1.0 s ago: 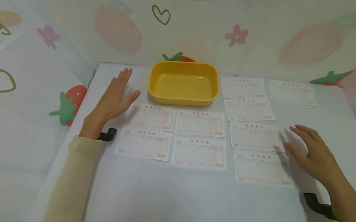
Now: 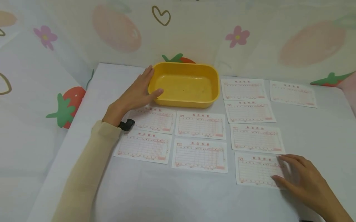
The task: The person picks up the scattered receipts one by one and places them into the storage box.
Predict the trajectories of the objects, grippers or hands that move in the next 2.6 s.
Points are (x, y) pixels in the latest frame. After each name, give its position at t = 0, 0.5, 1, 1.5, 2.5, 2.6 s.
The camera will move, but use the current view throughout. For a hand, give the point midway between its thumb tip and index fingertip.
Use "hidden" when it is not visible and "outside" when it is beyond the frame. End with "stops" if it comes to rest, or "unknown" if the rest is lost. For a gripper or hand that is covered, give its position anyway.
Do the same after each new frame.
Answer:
white receipt with red print: (263, 171) (263, 171) (262, 172) (268, 169) (242, 115) (237, 107)
right hand: (267, 164) (267, 166) (270, 165) (276, 166) (258, 116) (252, 109)

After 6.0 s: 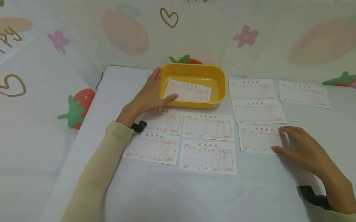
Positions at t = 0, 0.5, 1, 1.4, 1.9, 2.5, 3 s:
white receipt with red print: (265, 139) (264, 139) (267, 141) (266, 141) (269, 142) (269, 131) (260, 109)
right hand: (266, 138) (268, 138) (272, 136) (274, 139) (278, 140) (278, 131) (274, 109)

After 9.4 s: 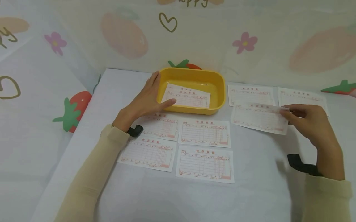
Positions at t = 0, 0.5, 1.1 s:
white receipt with red print: (260, 118) (264, 105) (218, 89)
right hand: (272, 112) (279, 103) (236, 87)

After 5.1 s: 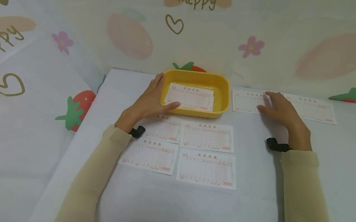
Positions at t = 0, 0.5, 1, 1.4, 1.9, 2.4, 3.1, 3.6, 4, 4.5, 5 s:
white receipt with red print: (254, 102) (254, 102) (256, 102) (255, 102) (256, 103) (262, 93) (242, 89) (210, 95) (196, 96) (192, 102) (192, 102)
right hand: (254, 100) (256, 100) (257, 100) (260, 100) (264, 100) (276, 90) (260, 83) (224, 87) (211, 88) (214, 88) (232, 89)

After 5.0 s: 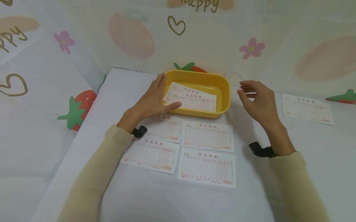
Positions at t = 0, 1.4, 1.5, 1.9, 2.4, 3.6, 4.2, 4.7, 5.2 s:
white receipt with red print: (308, 109) (308, 109) (308, 109) (308, 109) (303, 106) (301, 106) (296, 112) hidden hidden
right hand: (232, 89) (293, 94) (295, 95) (299, 101) (305, 105) (311, 110) (302, 111) (297, 109) (283, 102)

